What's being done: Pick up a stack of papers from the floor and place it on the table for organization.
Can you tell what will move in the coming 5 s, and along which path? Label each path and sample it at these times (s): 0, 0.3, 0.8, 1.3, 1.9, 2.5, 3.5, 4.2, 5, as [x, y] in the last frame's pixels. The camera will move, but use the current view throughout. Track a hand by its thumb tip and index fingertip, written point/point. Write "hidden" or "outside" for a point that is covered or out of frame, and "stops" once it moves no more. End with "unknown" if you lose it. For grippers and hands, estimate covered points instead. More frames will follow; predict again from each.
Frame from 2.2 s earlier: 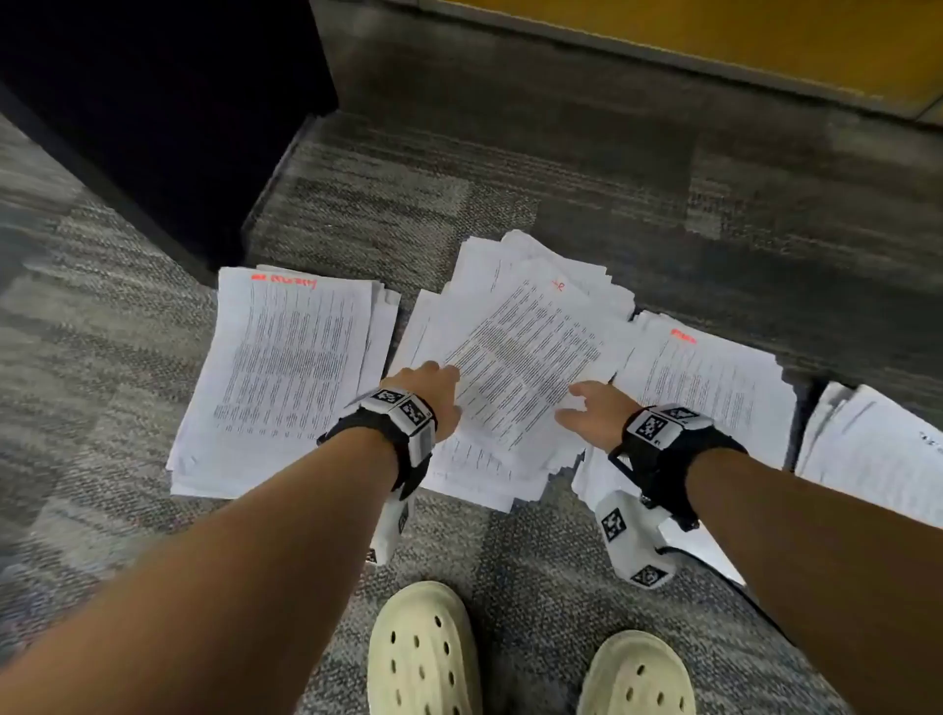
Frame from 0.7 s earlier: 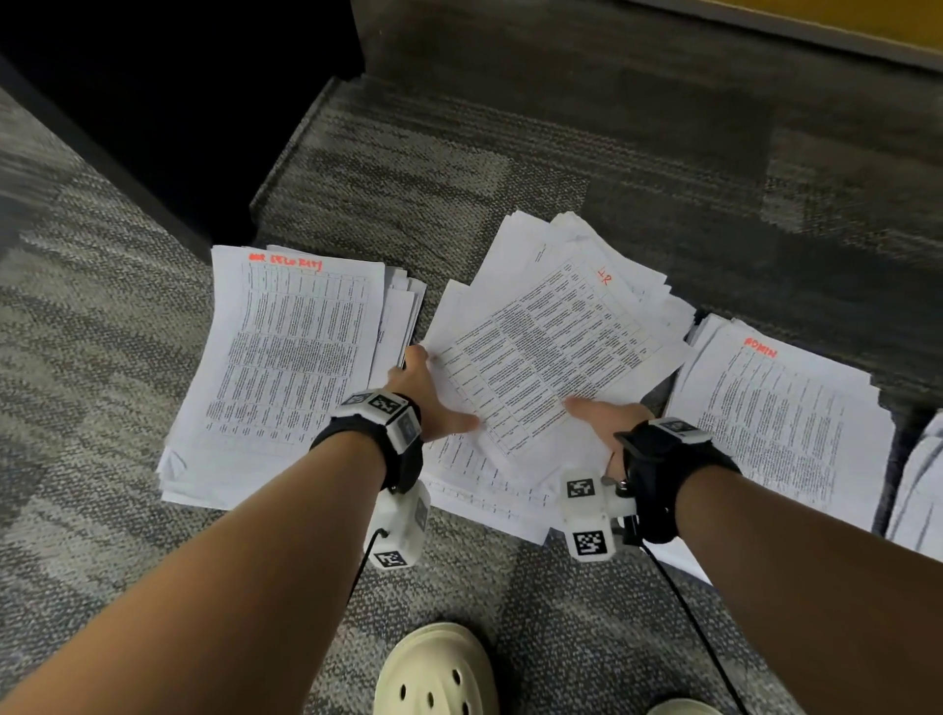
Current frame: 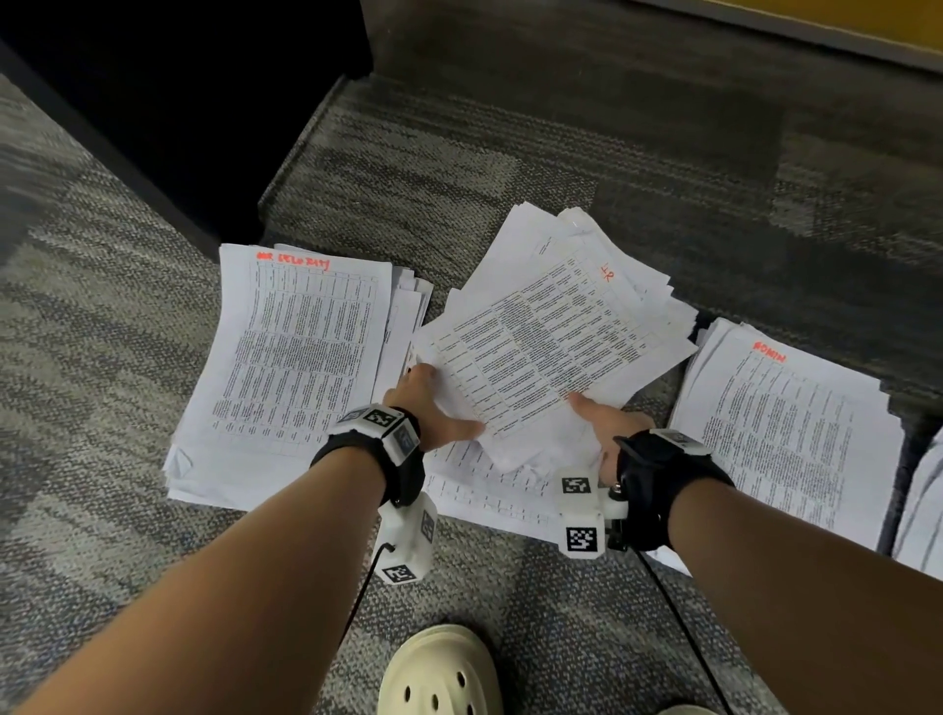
stack of printed papers marked HR: [545, 345] [546, 347] [542, 345] [551, 326] [628, 224] hidden hidden hidden hidden
left hand: [484, 424]/[430, 373] [502, 420]/[441, 383] [489, 425]/[437, 381] [476, 360]/[384, 341] [573, 351]/[392, 275] unknown
right hand: [556, 385]/[585, 422] [573, 406]/[600, 407] [553, 386]/[593, 389] [592, 384]/[621, 395] [911, 250]/[828, 154] unknown

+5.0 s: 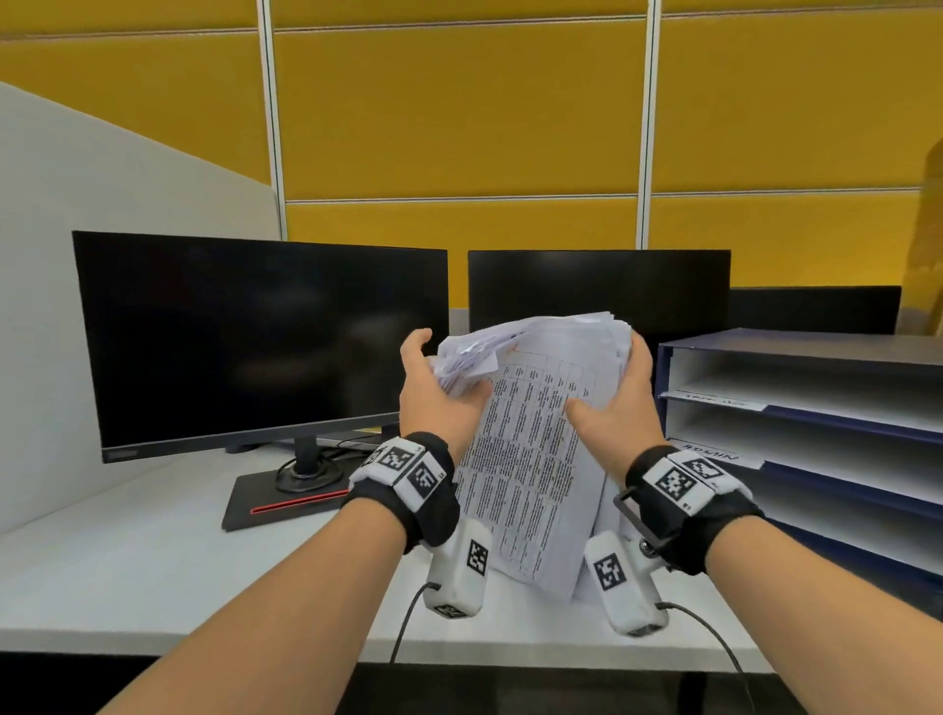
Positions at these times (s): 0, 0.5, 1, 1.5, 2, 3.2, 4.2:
stack of printed papers marked HR: [530, 450] [527, 453] [521, 456] [532, 461] [531, 449] [541, 480] [538, 449]
left hand: [491, 376]/[430, 328] [474, 324]/[475, 313] [455, 321]/[433, 309] [465, 317]/[463, 334] [460, 295]/[458, 312] [475, 338]/[446, 358] [465, 313]/[467, 356]
right hand: [567, 400]/[619, 323] [581, 367]/[587, 305] [571, 364]/[578, 341] [617, 306]/[615, 328] [601, 292]/[593, 299] [594, 391]/[605, 372] [610, 380]/[612, 341]

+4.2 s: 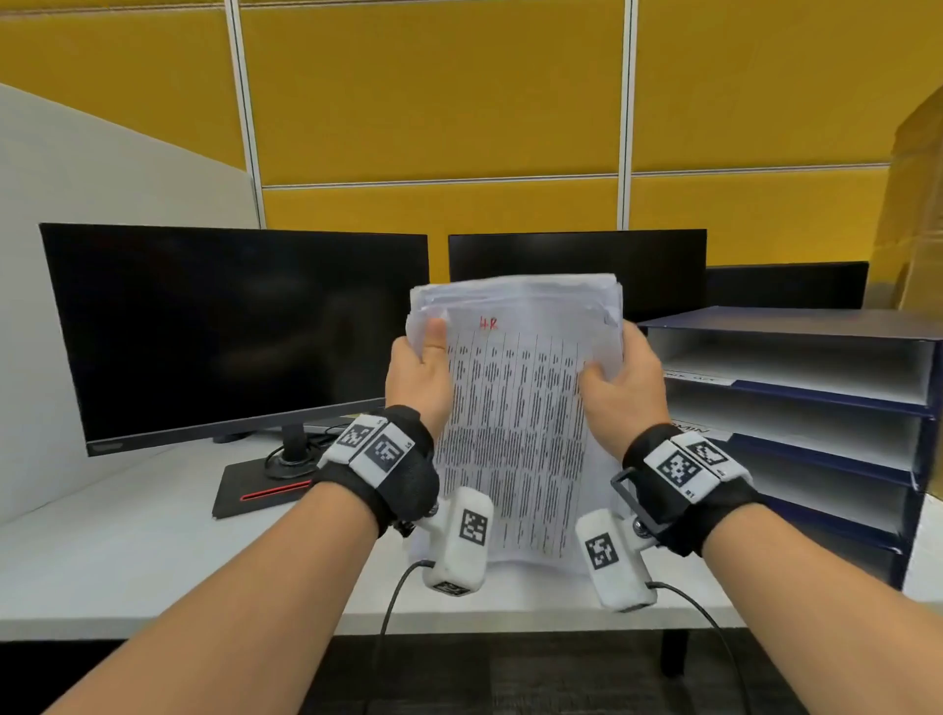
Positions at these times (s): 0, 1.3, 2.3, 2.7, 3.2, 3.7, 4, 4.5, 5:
stack of printed papers marked HR: [516, 427] [527, 444] [503, 426] [488, 434] [489, 425] [490, 462] [495, 467] [494, 469] [498, 474]
left hand: [440, 298]/[446, 340] [459, 371]/[478, 402] [460, 378]/[392, 305] [407, 403]/[400, 387] [414, 406]/[405, 387] [423, 419]/[374, 385] [414, 407]/[368, 352] [421, 423]/[391, 373] [418, 423]/[393, 382]
right hand: [584, 359]/[585, 321] [584, 428]/[597, 402] [538, 377]/[531, 357] [535, 366]/[546, 334] [550, 429]/[563, 401] [554, 414]/[586, 382] [562, 405]/[599, 323] [555, 419]/[573, 348] [557, 422]/[571, 365]

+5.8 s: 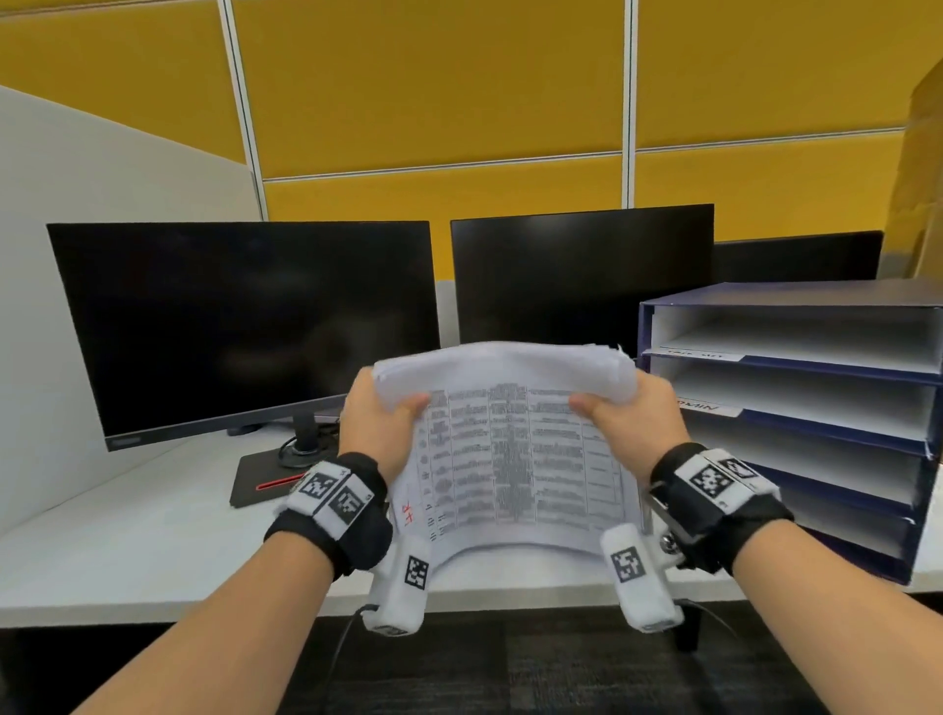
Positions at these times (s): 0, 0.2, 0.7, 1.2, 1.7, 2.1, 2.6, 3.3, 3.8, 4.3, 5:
stack of printed papers marked HR: [510, 450] [510, 426] [514, 462] [509, 449] [505, 457] [502, 458] [496, 428] [500, 422] [513, 349] [519, 416] [507, 424]
left hand: [422, 392]/[401, 369] [424, 380]/[387, 353] [434, 435]/[403, 411] [422, 410]/[393, 389] [423, 436]/[413, 416] [424, 438]/[392, 415] [429, 377]/[414, 357] [403, 334]/[303, 301] [463, 295]/[471, 307] [480, 362]/[457, 376] [455, 371]/[436, 369]
right hand: [572, 398]/[580, 373] [577, 379]/[603, 347] [599, 438]/[614, 402] [592, 426]/[603, 390] [585, 444]/[586, 418] [589, 441]/[603, 409] [554, 390]/[572, 295] [559, 371]/[561, 357] [546, 351]/[533, 344] [563, 433]/[569, 384] [553, 417]/[559, 373]

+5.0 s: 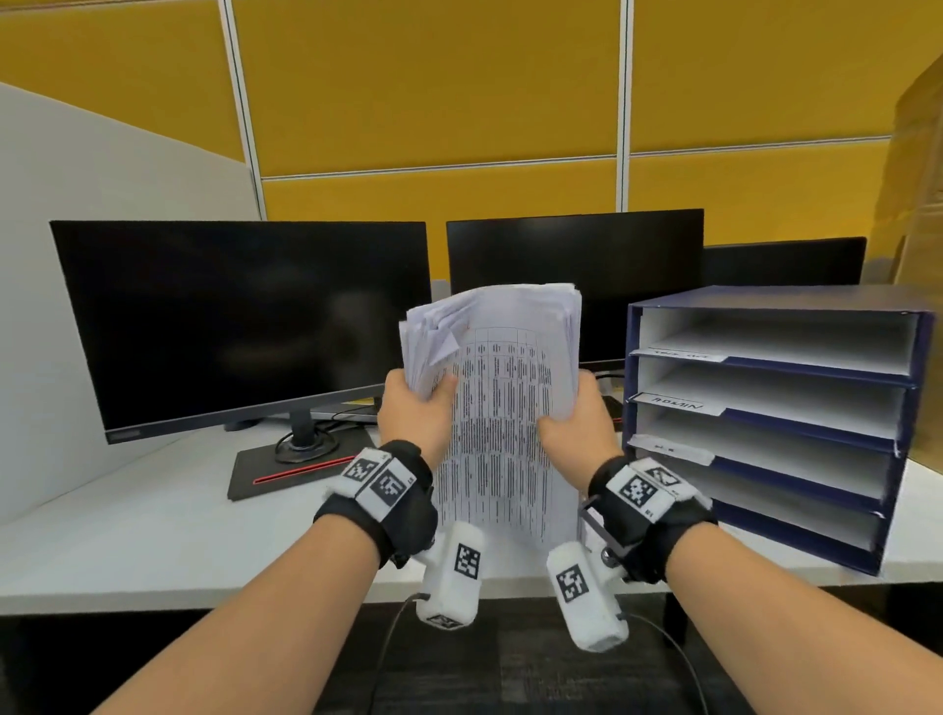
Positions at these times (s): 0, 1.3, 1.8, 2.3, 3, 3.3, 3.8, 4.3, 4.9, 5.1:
stack of printed papers marked HR: [498, 420] [508, 433] [530, 428] [565, 442] [696, 570] [743, 576] [742, 556] [746, 537] [732, 485] [739, 471]
left hand: [448, 368]/[430, 367] [437, 447]/[422, 439] [465, 460]/[448, 457] [492, 455]/[479, 446] [597, 540]/[574, 524] [638, 542]/[610, 525] [640, 534]/[613, 482] [660, 519]/[639, 470] [664, 462]/[644, 429] [675, 450]/[650, 429]
right hand: [542, 413]/[549, 371] [583, 471]/[582, 439] [602, 499]/[606, 452] [643, 483]/[645, 470] [799, 667]/[810, 659] [854, 679]/[869, 671] [841, 630]/[831, 602] [850, 600]/[839, 576] [823, 523]/[813, 509] [829, 494]/[823, 492]

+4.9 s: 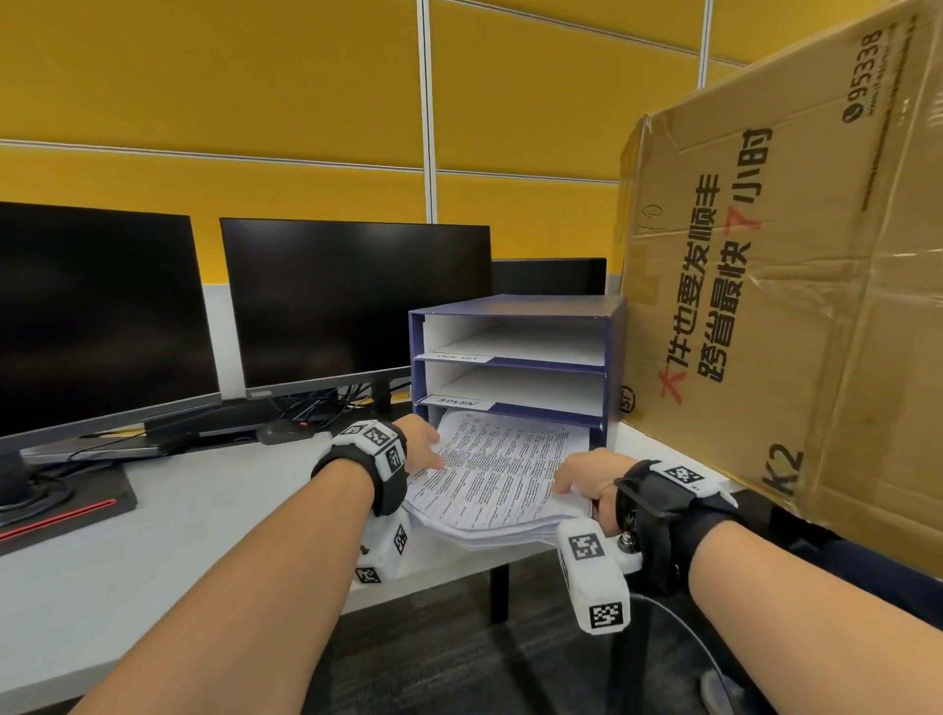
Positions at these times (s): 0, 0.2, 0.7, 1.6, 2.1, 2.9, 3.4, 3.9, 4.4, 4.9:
stack of printed papers marked HR: [498, 472] [504, 458] [489, 457] [500, 445] [495, 452] [491, 447] [493, 448] [497, 443] [502, 437] [502, 436]
left hand: [443, 459]/[431, 430] [455, 446]/[438, 429] [418, 459]/[402, 469] [421, 412]/[417, 435] [417, 475]/[424, 432] [427, 463]/[432, 438] [421, 471]/[425, 447] [431, 460]/[434, 441] [435, 437]/[441, 431] [444, 434]/[443, 430]
right hand: [556, 493]/[556, 482] [560, 468]/[560, 467] [541, 481]/[558, 476] [551, 459]/[569, 474] [554, 506]/[551, 453] [539, 488]/[554, 476] [552, 494]/[544, 472] [559, 480]/[548, 462] [569, 460]/[565, 459] [574, 449]/[566, 450]

